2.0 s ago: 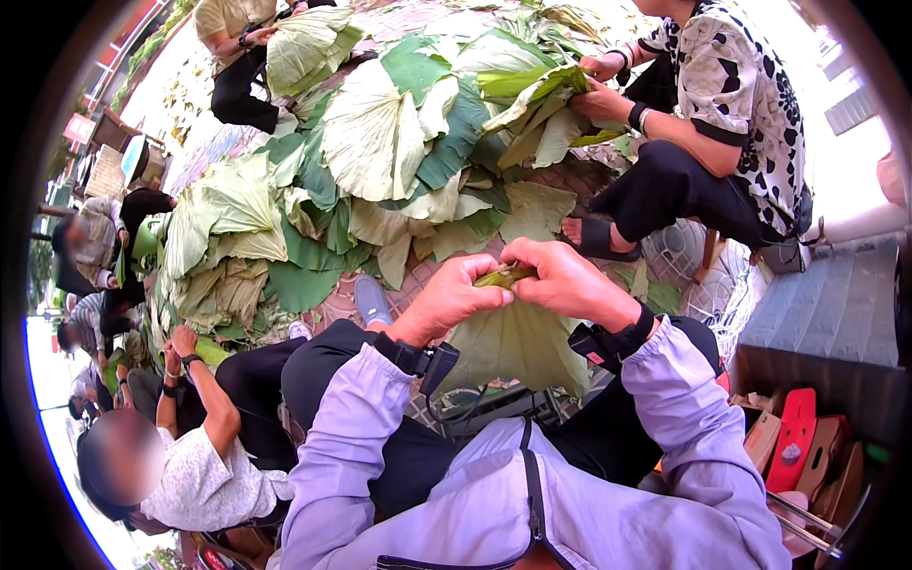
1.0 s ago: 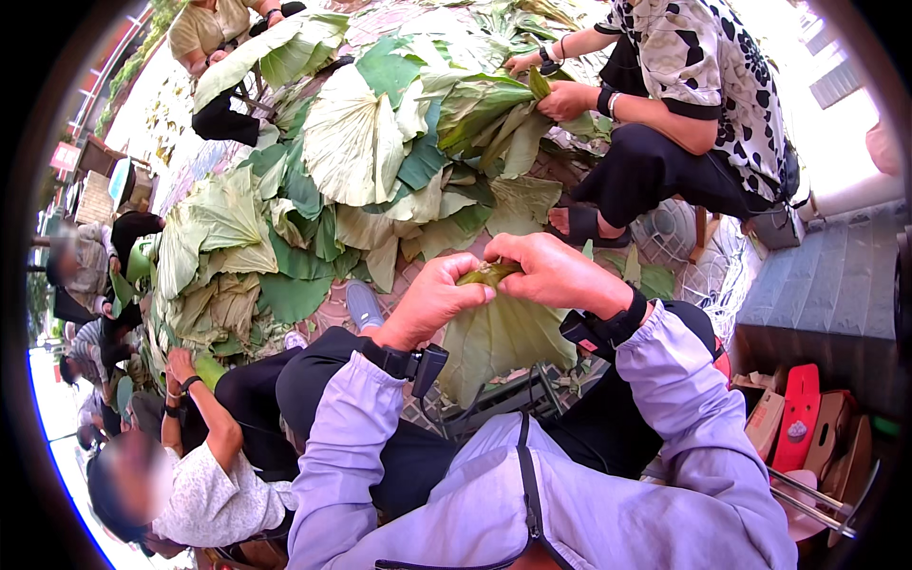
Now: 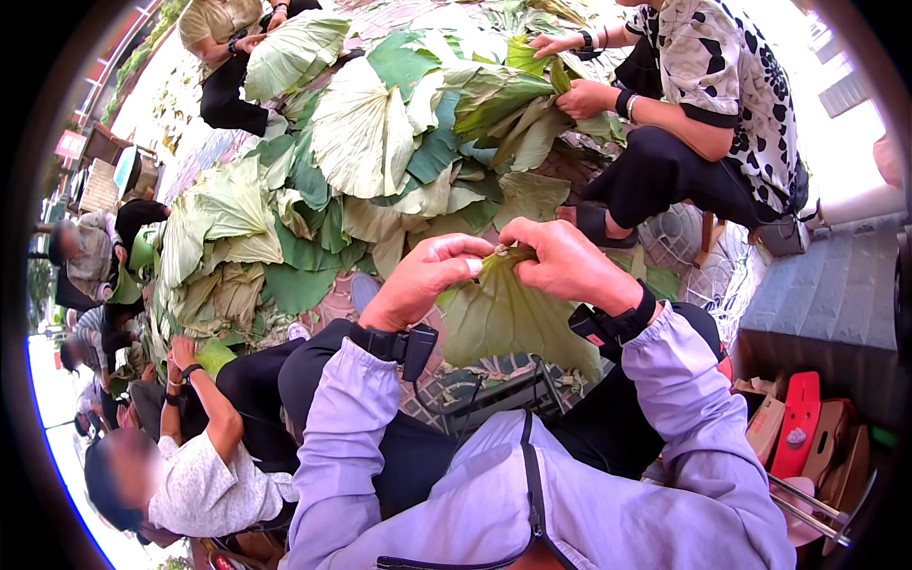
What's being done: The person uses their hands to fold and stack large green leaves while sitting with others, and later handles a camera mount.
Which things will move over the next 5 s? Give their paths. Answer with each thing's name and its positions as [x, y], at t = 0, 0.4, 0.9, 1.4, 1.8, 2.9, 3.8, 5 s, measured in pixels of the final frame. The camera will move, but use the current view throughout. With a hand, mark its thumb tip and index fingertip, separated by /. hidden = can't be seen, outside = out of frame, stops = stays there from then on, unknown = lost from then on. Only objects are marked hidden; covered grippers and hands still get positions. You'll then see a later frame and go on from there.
large green lotus leaf: [510, 313] [518, 324] [514, 338] [519, 304] [512, 299] [500, 341] [502, 348] [504, 351]
left hand: [475, 271]/[492, 250] [495, 288]/[501, 265] [497, 290]/[505, 274] [476, 276]/[476, 271] [476, 274]/[477, 267] [499, 291]/[504, 284] [504, 293]/[502, 296] [488, 295]/[487, 295]
right hand: [527, 264]/[508, 240] [519, 270]/[502, 247] [511, 277]/[497, 255] [555, 265]/[543, 242] [548, 259]/[536, 232] [504, 284]/[498, 267] [509, 297]/[506, 280] [505, 305]/[501, 286]

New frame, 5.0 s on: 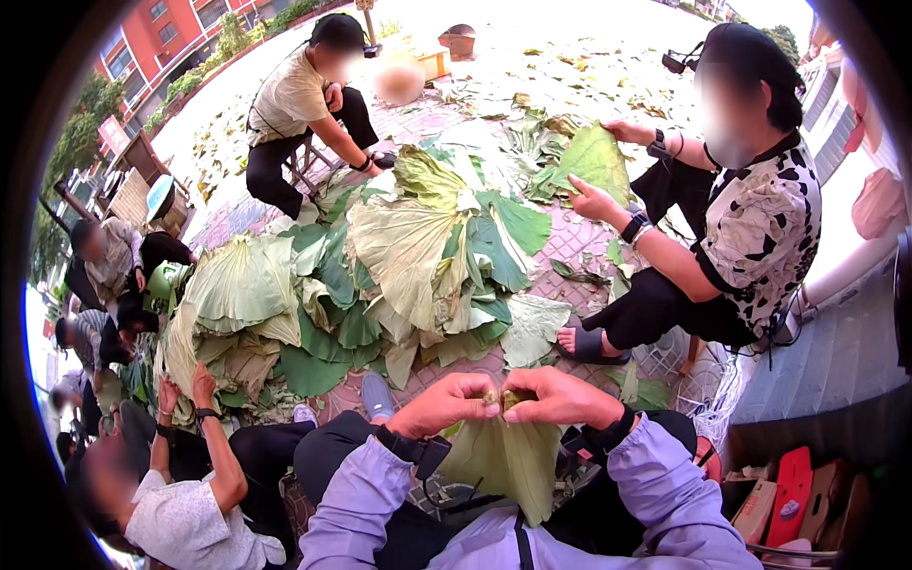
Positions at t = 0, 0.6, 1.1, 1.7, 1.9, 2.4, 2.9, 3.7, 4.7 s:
large green lotus leaf: [506, 456] [517, 428] [528, 426] [517, 427] [516, 432] [484, 443] [416, 474] [473, 418] [497, 468]
left hand: [496, 410]/[495, 410] [493, 411]/[499, 401] [490, 416]/[498, 409] [473, 423]/[483, 415] [459, 426]/[465, 420] [365, 428]/[377, 425] [262, 406]/[270, 400] [463, 363]/[465, 357] [493, 405]/[499, 401]
right hand: [510, 419]/[507, 403] [527, 412]/[520, 395] [527, 398]/[519, 376] [524, 389]/[520, 370] [525, 384]/[521, 364] [527, 373]/[527, 348] [558, 345]/[555, 334] [509, 414]/[508, 400] [494, 412]/[497, 401]

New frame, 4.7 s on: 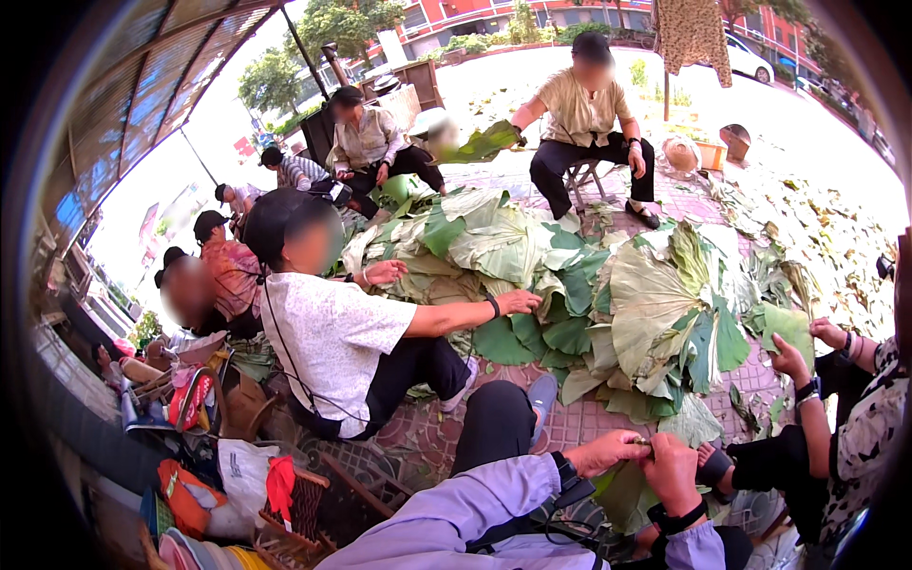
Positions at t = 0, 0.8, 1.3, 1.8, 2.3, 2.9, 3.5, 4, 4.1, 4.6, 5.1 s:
large green lotus leaf: [627, 493] [624, 487] [625, 476] [626, 480] [638, 309] [609, 345] stops
left hand: [647, 452]/[650, 453] [642, 468]/[641, 467] [641, 465]/[645, 452] [643, 451]/[641, 450] [590, 296]/[585, 296] [595, 379]/[633, 395] [613, 452]/[620, 445] [615, 503]/[625, 494] [613, 510]/[623, 501] [622, 552]/[634, 536] [614, 562]/[632, 554]
right hand: [645, 457]/[655, 449] [654, 473]/[658, 454] [654, 475]/[662, 466] [670, 468]/[682, 457] [698, 447]/[711, 439] [705, 490]/[720, 453] [694, 446]/[669, 445] [690, 441]/[674, 441] [677, 444]/[665, 446] [669, 441]/[660, 444] [639, 457]/[634, 462]

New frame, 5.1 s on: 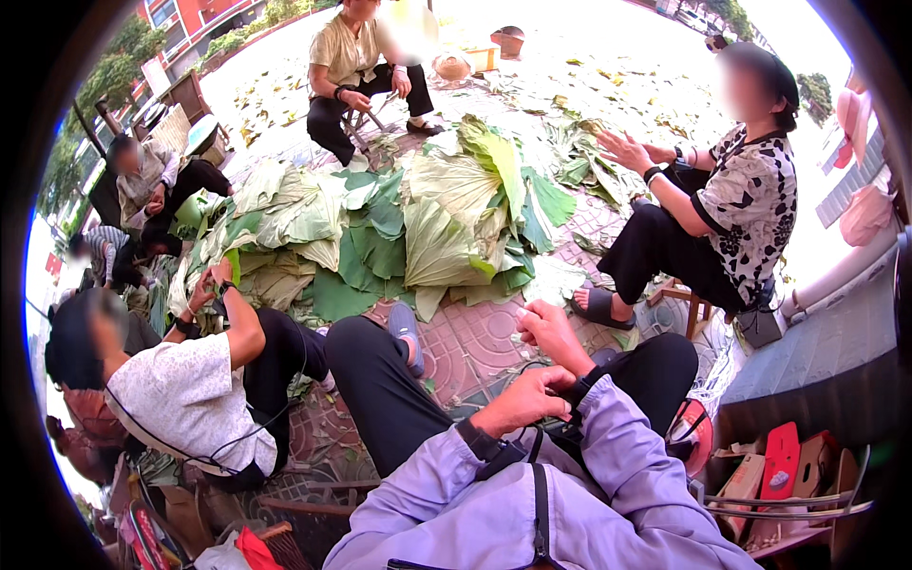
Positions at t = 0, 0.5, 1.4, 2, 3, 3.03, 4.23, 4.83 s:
black strap-mounted camera with cable: hidden hidden [538, 406] [557, 398] [547, 395] [542, 390] [534, 316] [557, 300]
left hand: [570, 408]/[580, 392] [567, 413]/[575, 410] [539, 400]/[546, 403] [555, 402]/[563, 404] [550, 391]/[556, 389] [543, 381]/[548, 379] [508, 300]/[510, 311] [549, 351]/[550, 353]
right hand: [521, 311]/[520, 320] [508, 322]/[507, 329] [534, 377]/[537, 361] [558, 379]/[548, 370] [553, 406]/[549, 392] [557, 408]/[552, 393] [550, 348]/[537, 353] [555, 317]/[551, 318]

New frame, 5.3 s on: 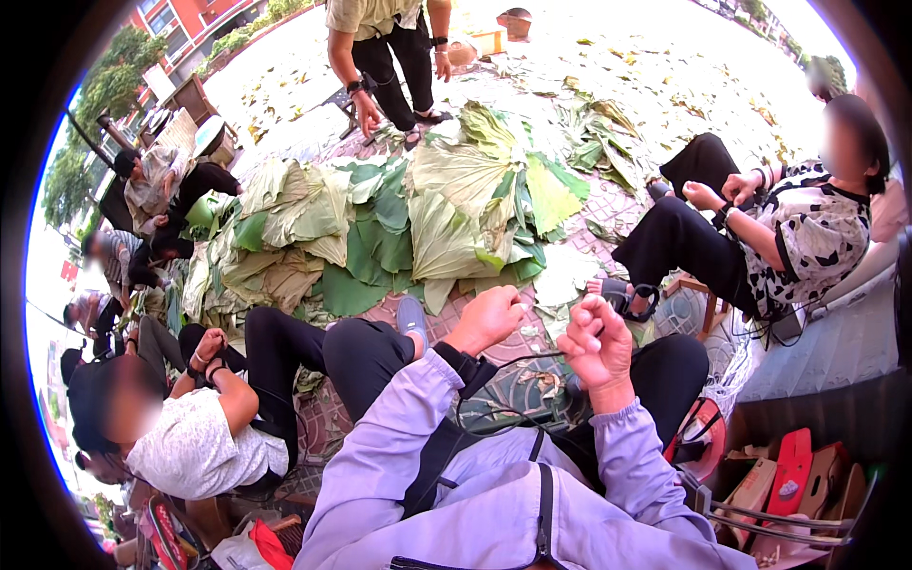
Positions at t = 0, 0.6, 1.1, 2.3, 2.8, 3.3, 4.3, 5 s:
black strap-mounted camera with cable: [621, 296] [572, 326] [557, 329] [548, 354] [551, 352] [582, 332] [588, 321] [527, 306]
black strap-mounted camera with cable: hidden hidden hidden hidden hidden [515, 369] [542, 355] [640, 242]
left hand: [525, 307]/[514, 304] [526, 331]/[524, 333] [533, 349]/[527, 350] [534, 355]/[525, 361] [534, 357]/[528, 357] [544, 363]/[544, 355] [549, 398]/[561, 373] [518, 339]/[526, 342]
right hand: [607, 308]/[591, 303] [522, 356]/[510, 351] [506, 386]/[508, 374] [508, 394]/[512, 387] [516, 396]/[516, 393] [548, 365]/[541, 358] [572, 344]/[568, 336] [596, 273]/[591, 268]

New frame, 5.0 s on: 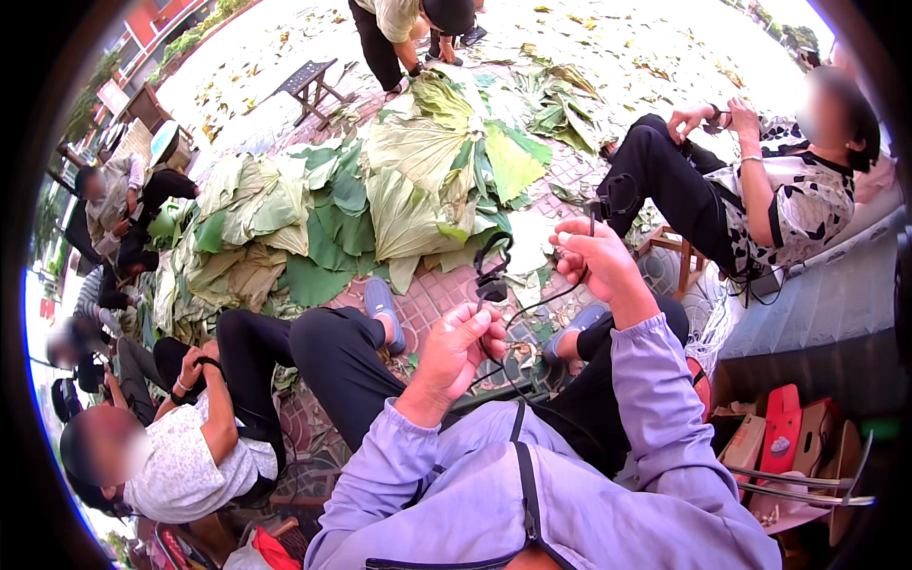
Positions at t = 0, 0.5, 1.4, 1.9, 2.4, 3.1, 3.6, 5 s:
black strap-mounted camera with cable: [492, 279] [440, 210] [496, 291] [501, 402] [485, 397] [478, 398] [473, 400] [508, 366]
black strap-mounted camera with cable: [607, 204] [519, 242] [576, 315] [549, 367] [529, 376] [521, 375] [523, 379] [549, 375]
left hand: [485, 315]/[494, 317] [468, 237]/[479, 236] [511, 454]/[508, 448] [504, 451]/[499, 443] [494, 453]/[489, 443] [514, 442]/[502, 436] [505, 445]/[502, 446] [407, 485]/[413, 475]
right hand: [563, 238]/[556, 234] [498, 285]/[475, 275] [566, 341]/[559, 339] [552, 427]/[551, 421] [535, 443]/[534, 438] [519, 442]/[505, 432] [512, 442]/[496, 431] [567, 412]/[560, 394]

